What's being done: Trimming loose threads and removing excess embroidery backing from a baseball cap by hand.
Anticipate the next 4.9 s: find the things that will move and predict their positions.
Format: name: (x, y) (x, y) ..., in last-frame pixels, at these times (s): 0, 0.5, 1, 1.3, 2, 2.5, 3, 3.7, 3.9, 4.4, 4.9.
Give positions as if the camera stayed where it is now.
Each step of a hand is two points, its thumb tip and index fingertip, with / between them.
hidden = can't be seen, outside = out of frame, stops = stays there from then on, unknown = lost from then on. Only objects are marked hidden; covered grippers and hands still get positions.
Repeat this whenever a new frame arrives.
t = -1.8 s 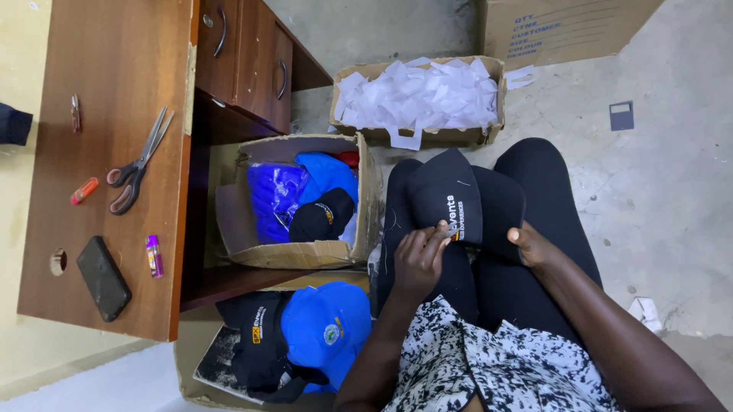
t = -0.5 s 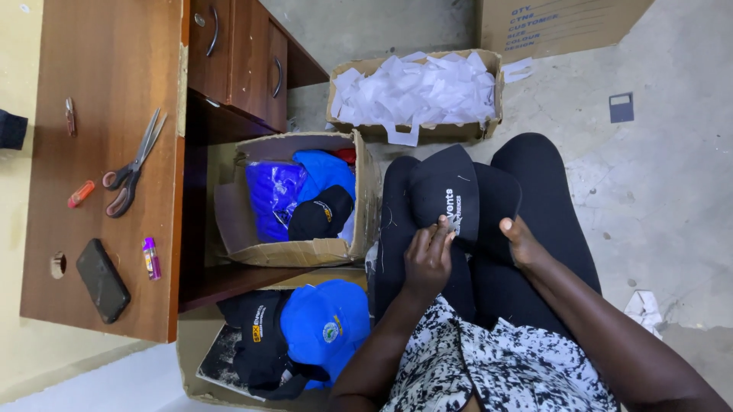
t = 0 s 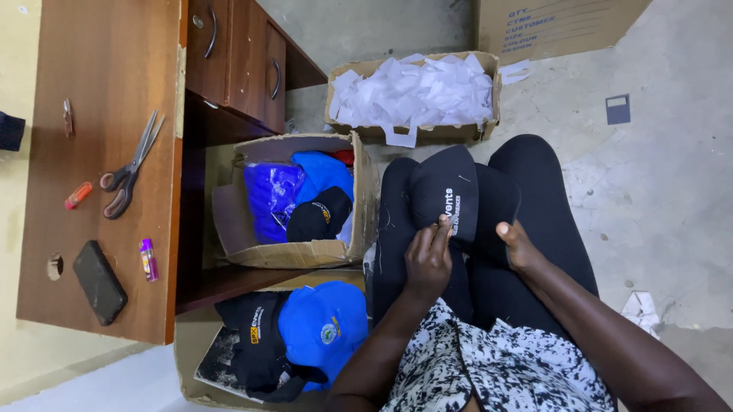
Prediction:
black baseball cap with Events logo: (462, 199) (464, 205) (466, 206) (466, 208) (464, 209) (465, 208) (467, 208) (467, 208) (467, 207) (467, 210) (468, 214)
right hand: (502, 226)/(484, 199) (520, 197)/(496, 192) (517, 196)/(490, 196) (502, 195)/(471, 192) (521, 199)/(496, 197) (520, 201)/(493, 197) (529, 199)/(497, 198) (525, 183)/(474, 183) (534, 189)/(493, 185) (537, 187)/(500, 185) (538, 182)/(492, 184)

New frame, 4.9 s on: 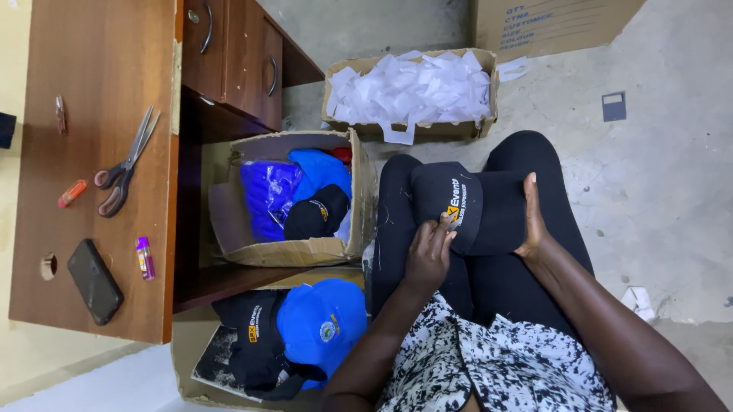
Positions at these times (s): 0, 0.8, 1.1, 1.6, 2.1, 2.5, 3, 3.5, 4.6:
small pink thread snips: (449, 222) (443, 228) (445, 225) (444, 224) (438, 219) (442, 221) (443, 224) (459, 243) (362, 229)
left hand: (455, 230)/(450, 214) (447, 230)/(443, 218) (447, 229)/(444, 216) (448, 232)/(444, 217) (439, 226)/(438, 211) (446, 226)/(443, 213) (447, 225)/(446, 212) (457, 260)/(460, 240) (344, 210)/(347, 197)
right hand: (539, 176)/(491, 178) (544, 180)/(492, 177) (542, 182)/(493, 176) (543, 182)/(498, 173) (533, 181)/(489, 175) (543, 183)/(489, 177) (531, 195)/(489, 180) (515, 253)/(486, 219) (536, 253)/(502, 231)

